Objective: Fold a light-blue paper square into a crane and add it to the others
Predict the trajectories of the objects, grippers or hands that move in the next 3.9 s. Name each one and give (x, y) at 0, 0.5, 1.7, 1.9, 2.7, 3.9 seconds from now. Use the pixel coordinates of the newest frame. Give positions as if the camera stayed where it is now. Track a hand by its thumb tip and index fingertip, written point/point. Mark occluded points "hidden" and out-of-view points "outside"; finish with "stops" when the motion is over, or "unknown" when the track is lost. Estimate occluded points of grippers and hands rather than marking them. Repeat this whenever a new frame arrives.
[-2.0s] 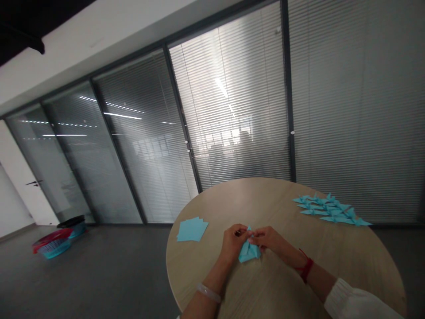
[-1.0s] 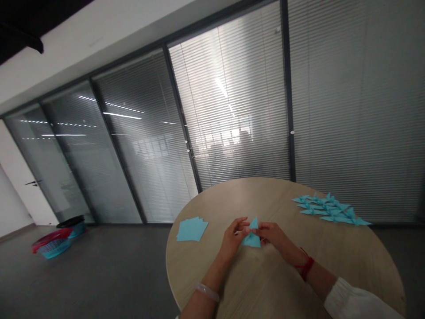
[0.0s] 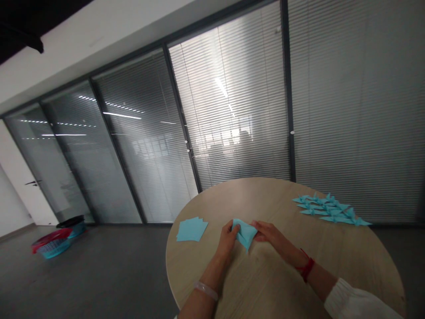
folded light-blue paper: (246, 234) (248, 241) (247, 237) (249, 240) (250, 242) (253, 250)
left hand: (241, 225)/(240, 230) (247, 229)/(247, 228) (247, 227)/(247, 223) (246, 227)/(247, 226) (248, 229)/(249, 229) (252, 235)/(248, 235)
right hand: (253, 223)/(249, 230) (250, 232)/(250, 233) (252, 229)/(254, 231) (251, 230)/(252, 231) (252, 230)/(251, 230) (251, 237)/(254, 235)

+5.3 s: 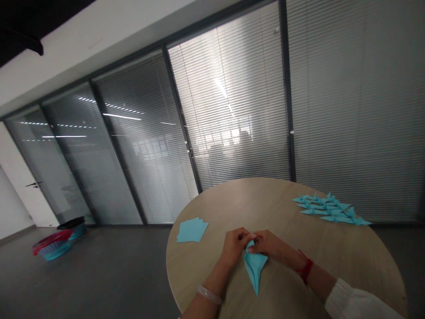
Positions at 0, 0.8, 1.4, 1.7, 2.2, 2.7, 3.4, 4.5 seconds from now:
folded light-blue paper: (255, 264) (253, 236) (255, 246) (256, 254) (256, 254) (254, 246) (244, 222) (248, 221)
left hand: (254, 235)/(252, 242) (250, 230)/(251, 229) (250, 233)/(249, 239) (253, 238)/(251, 239) (253, 236)/(250, 241) (249, 230)/(245, 239) (232, 218)/(239, 218) (239, 223)/(239, 221)
right hand: (248, 252)/(253, 250) (254, 225)/(258, 226) (255, 231)/(256, 235) (254, 241)/(256, 241) (255, 241)/(259, 244) (254, 235)/(254, 238) (258, 220)/(256, 222) (259, 218)/(258, 218)

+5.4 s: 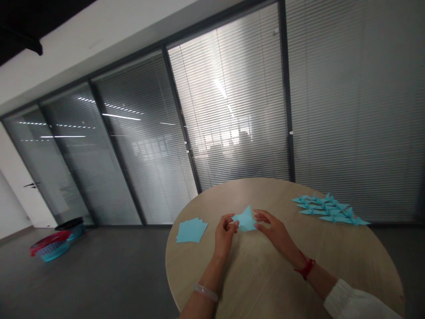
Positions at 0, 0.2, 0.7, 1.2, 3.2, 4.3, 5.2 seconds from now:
left hand: (239, 222)/(235, 216) (241, 224)/(238, 218) (243, 226)/(242, 218) (244, 225)/(244, 219) (247, 228)/(245, 215) (240, 222)/(239, 223) (242, 225)/(240, 216)
right hand: (256, 224)/(254, 212) (255, 225)/(251, 215) (254, 224)/(252, 217) (253, 223)/(251, 220) (258, 222)/(259, 224) (254, 224)/(252, 223) (263, 217)/(261, 218)

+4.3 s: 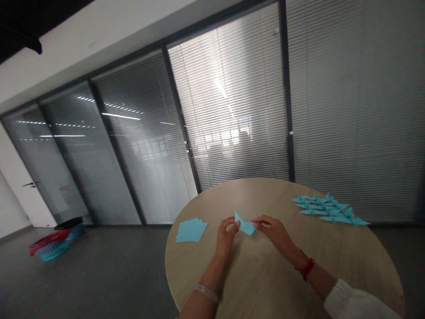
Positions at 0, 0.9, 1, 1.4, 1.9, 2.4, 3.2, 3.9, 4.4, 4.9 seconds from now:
folded light-blue paper: (246, 227) (250, 220) (251, 220) (247, 218) (247, 219) (248, 220) (247, 222) (248, 218) stops
left hand: (240, 222)/(239, 223) (242, 225)/(240, 216) (242, 226)/(241, 217) (235, 220)/(236, 217) (233, 220)/(235, 219) (234, 219)/(235, 220) (237, 220)/(229, 214) (234, 219)/(229, 208) (232, 219)/(232, 215) (230, 218)/(230, 214)
right hand: (254, 224)/(252, 223) (263, 218)/(261, 218) (263, 217)/(261, 217) (259, 219)/(256, 212) (260, 219)/(257, 214) (261, 215)/(260, 215) (256, 221)/(259, 220) (264, 215)/(261, 211) stops

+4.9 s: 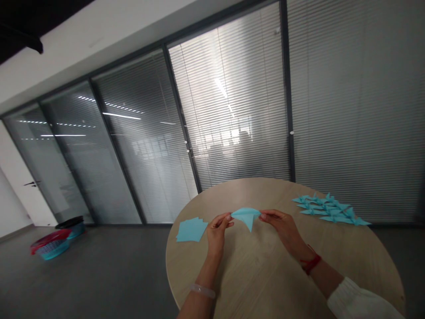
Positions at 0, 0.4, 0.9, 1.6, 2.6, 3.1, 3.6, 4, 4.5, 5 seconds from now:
left hand: (229, 217)/(230, 213) (228, 216)/(224, 208) (226, 215)/(223, 209) (233, 216)/(226, 208) (236, 221)/(239, 213) (237, 221)/(235, 209) (233, 219)/(234, 214) (237, 221)/(238, 216) (232, 219)/(233, 218) (242, 225)/(239, 213)
right hand: (262, 217)/(260, 212) (263, 216)/(263, 212) (261, 217)/(259, 208) (262, 214)/(260, 213) (257, 223)/(252, 214) (260, 217)/(257, 214) (260, 217)/(258, 213) (260, 217)/(257, 213) (263, 214)/(261, 213) (258, 216)/(257, 217)

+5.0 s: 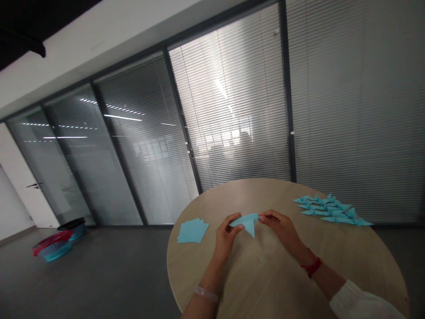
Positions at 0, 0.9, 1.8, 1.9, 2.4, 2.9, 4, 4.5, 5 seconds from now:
left hand: (244, 226)/(240, 215) (242, 225)/(242, 222) (237, 221)/(232, 214) (237, 221)/(233, 216) (241, 224)/(238, 221) (236, 220)/(234, 217) (244, 228)/(232, 211) (247, 232)/(237, 209) (241, 225)/(232, 208)

